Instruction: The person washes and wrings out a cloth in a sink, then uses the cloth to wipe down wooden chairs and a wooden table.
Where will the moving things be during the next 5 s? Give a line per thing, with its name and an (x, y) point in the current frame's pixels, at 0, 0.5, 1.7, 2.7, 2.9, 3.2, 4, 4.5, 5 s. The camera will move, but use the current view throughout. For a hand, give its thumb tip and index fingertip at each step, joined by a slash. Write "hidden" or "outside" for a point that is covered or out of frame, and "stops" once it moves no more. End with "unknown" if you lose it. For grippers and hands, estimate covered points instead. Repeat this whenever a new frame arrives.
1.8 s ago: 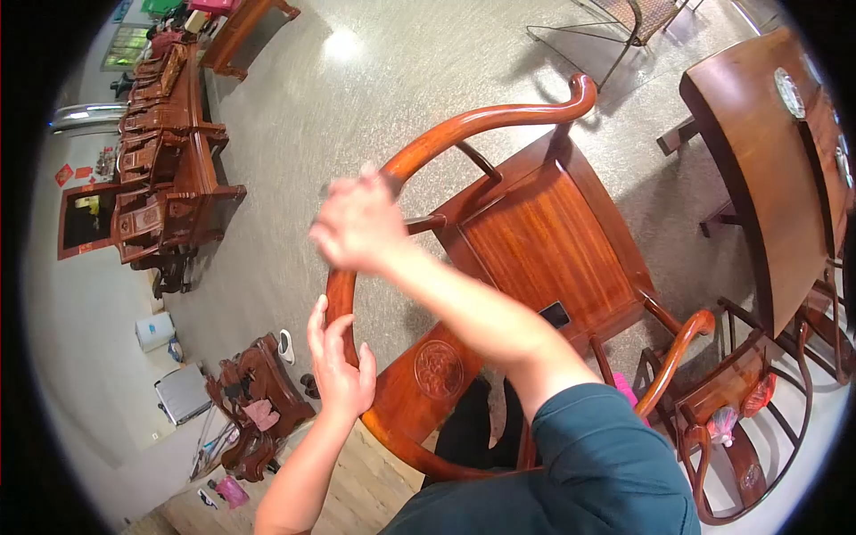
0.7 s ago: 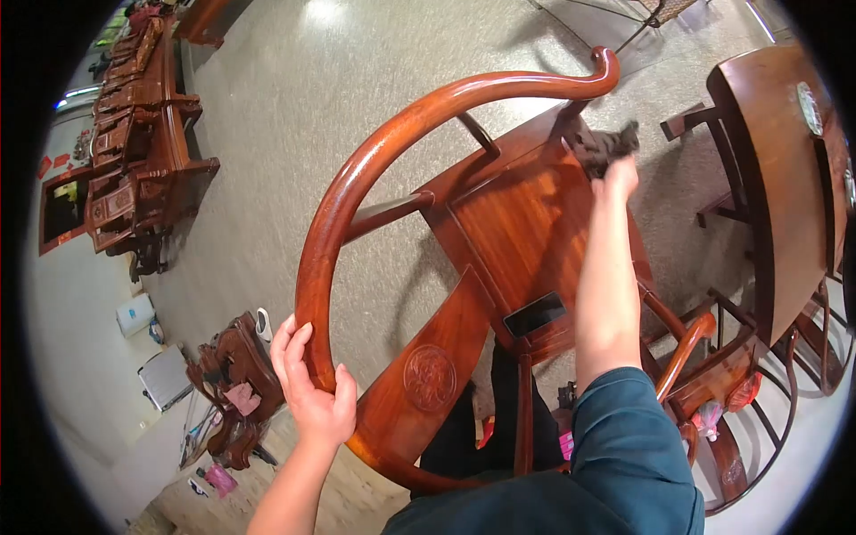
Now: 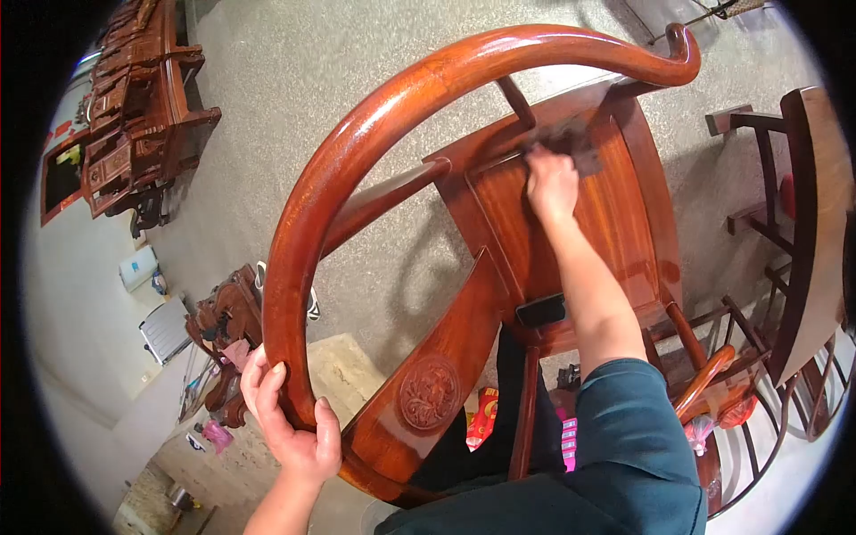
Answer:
dark brown cloth: (568, 147) (578, 92) (474, 184) (669, 242) (669, 278) (663, 240) (624, 187) (573, 145) (504, 232)
left hand: (313, 408)/(278, 365) (317, 405)/(278, 364) (309, 404)/(277, 361) (299, 400)/(265, 354) (300, 400)/(264, 355) (303, 399)/(266, 352) (302, 398)/(267, 352) (307, 400)/(277, 353) (305, 399)/(278, 351)
right hand: (537, 171)/(532, 159) (567, 101)/(577, 78) (463, 210)/(454, 190) (655, 247)/(679, 237) (658, 284)/(680, 278) (644, 240)/(665, 235) (609, 194)/(624, 173) (556, 162)/(553, 137) (500, 260)/(490, 249)

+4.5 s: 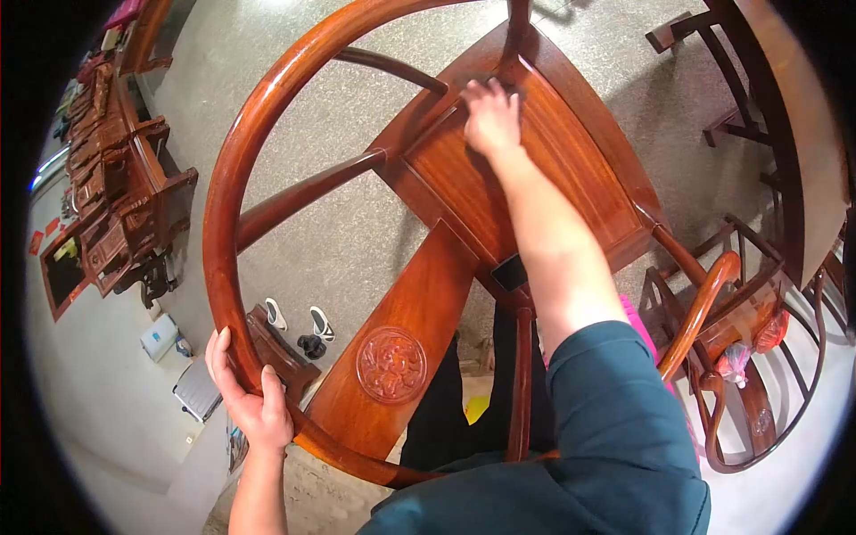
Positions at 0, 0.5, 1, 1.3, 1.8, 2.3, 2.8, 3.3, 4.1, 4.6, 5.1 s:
dark brown cloth: (487, 94) (449, 197) (468, 298) (328, 424) (352, 438) (434, 261) (388, 291) (328, 392) (459, 252) (390, 395) (333, 376)
right hand: (474, 114)/(465, 93) (451, 225)/(441, 218) (489, 306)/(462, 275) (345, 449)/(326, 417) (368, 464)/(358, 438) (427, 272)/(435, 246) (386, 305)/(383, 271) (348, 436)/(315, 408) (455, 257)/(464, 245) (376, 422)/(400, 380) (339, 407)/(327, 369)

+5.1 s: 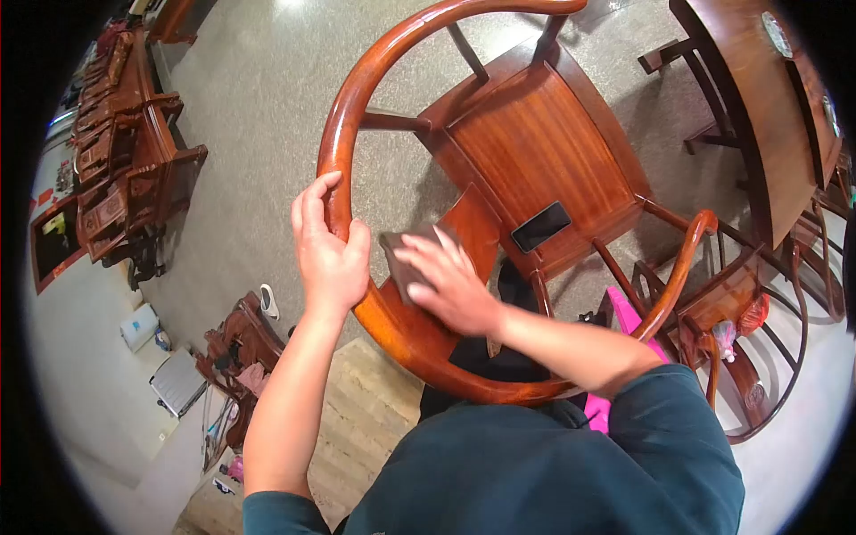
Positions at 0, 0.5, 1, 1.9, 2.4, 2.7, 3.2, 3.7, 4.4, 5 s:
dark brown cloth: (408, 261) (469, 182) (406, 271) (524, 393) (540, 370) (529, 342) (526, 284) (534, 367) (634, 299) (584, 258)
left hand: (351, 222)/(335, 175) (345, 221)/(330, 176) (352, 219)/(333, 175) (393, 297)/(375, 269) (455, 323)/(450, 315) (444, 321)/(442, 316) (434, 315)/(434, 312) (435, 319)/(433, 315) (438, 317)/(436, 315) (433, 311)/(432, 308)
right hand: (410, 293)/(401, 258) (462, 184)/(460, 178) (388, 313)/(383, 272) (505, 414)/(514, 392) (555, 379)/(543, 367) (538, 342)/(533, 340) (530, 290)/(527, 290) (549, 369)/(543, 367) (635, 324)/(631, 313) (589, 253)/(591, 249)

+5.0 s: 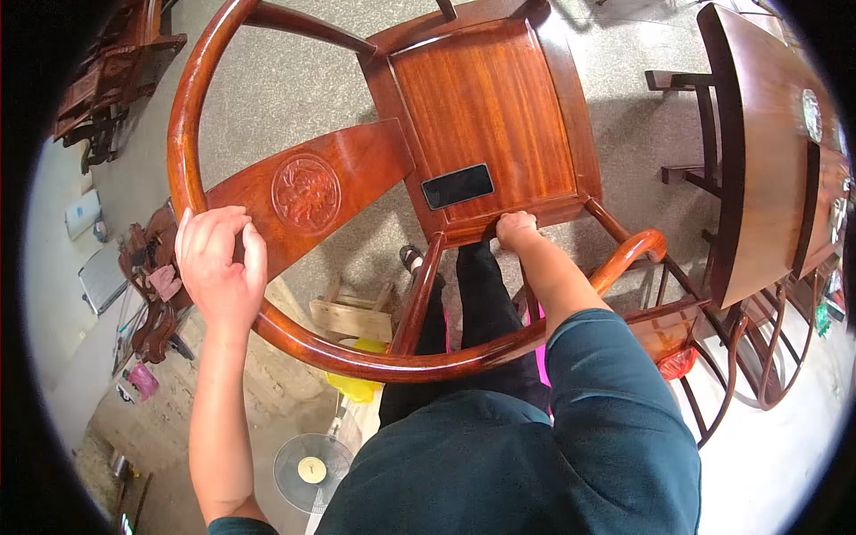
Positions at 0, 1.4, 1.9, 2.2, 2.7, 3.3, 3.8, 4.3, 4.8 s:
dark brown cloth: (498, 235) (510, 386) (524, 379) (558, 350) (651, 251) (650, 251) (634, 348) (594, 457) (656, 440)
left hand: (242, 226)/(241, 221) (248, 243)/(245, 240) (256, 242)/(251, 235) (255, 243)/(251, 238) (258, 237)/(253, 236) (257, 235)/(249, 232) (261, 241)/(252, 232) (479, 415)/(484, 408) (654, 458)/(669, 434)
right hand: (505, 232)/(510, 229) (454, 404)/(475, 388) (473, 399)/(498, 378) (517, 361)/(553, 338) (651, 240)/(669, 226) (657, 247)/(634, 248) (442, 416)/(435, 392) (590, 467)/(588, 444) (655, 440)/(671, 414)

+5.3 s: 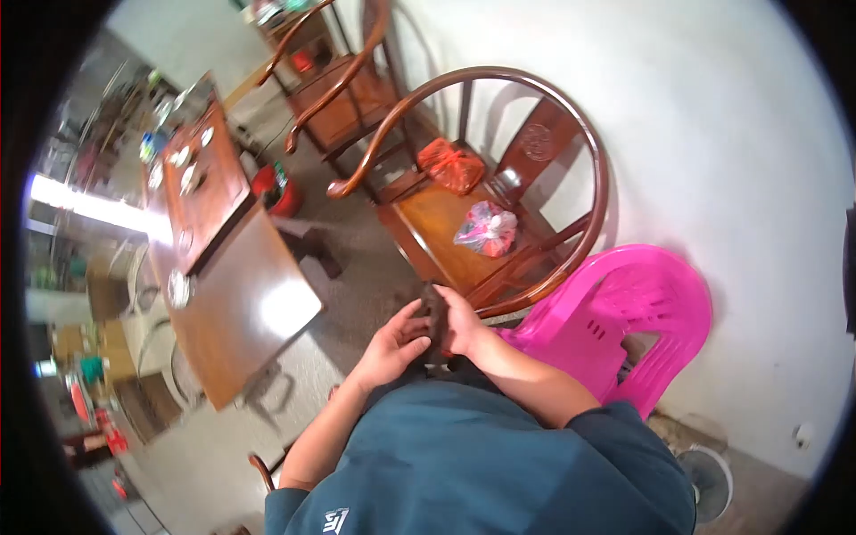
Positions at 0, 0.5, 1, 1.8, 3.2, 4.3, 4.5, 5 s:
dark brown cloth: (433, 318) (597, 265) (558, 98) (490, 61) (337, 181) (560, 99) (593, 154) (518, 283)
left hand: (426, 341)/(422, 302) (363, 232)/(357, 215) (384, 151)/(373, 140) (381, 153)/(373, 142) (329, 220)/(326, 208) (391, 135)/(379, 128) stops
right hand: (438, 286)/(415, 299) (603, 258)/(594, 258) (538, 105)/(551, 109) (478, 68)/(489, 69) (330, 191)/(325, 181) (558, 116)/(561, 90) (585, 169)/(602, 149) (494, 294)/(518, 281)

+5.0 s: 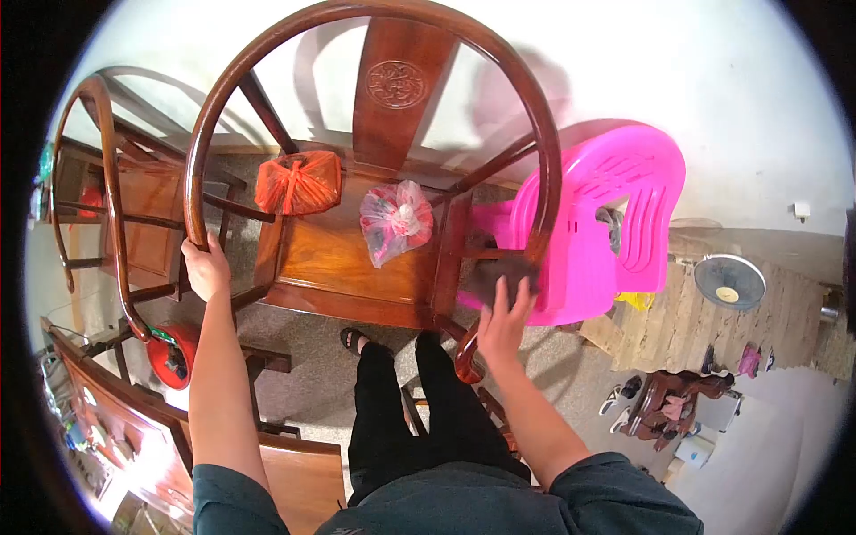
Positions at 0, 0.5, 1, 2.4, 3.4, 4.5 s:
dark brown cloth: (502, 278) (552, 179) (480, 331) (542, 225) (533, 103) (380, 51)
clear plastic bag with pink and red contents: (396, 219) (396, 219) (396, 219) (396, 219) (374, 242) (366, 253)
left hand: (211, 232)/(190, 237) (395, 384)/(374, 362) (439, 422)/(424, 411) (408, 349)/(393, 335) (393, 260)/(377, 238) (381, 281)/(366, 255)
right hand: (484, 308)/(503, 278) (531, 218)/(529, 193) (478, 364)/(466, 349) (525, 250)/(560, 217) (533, 131)/(545, 92) (391, 56)/(380, 43)

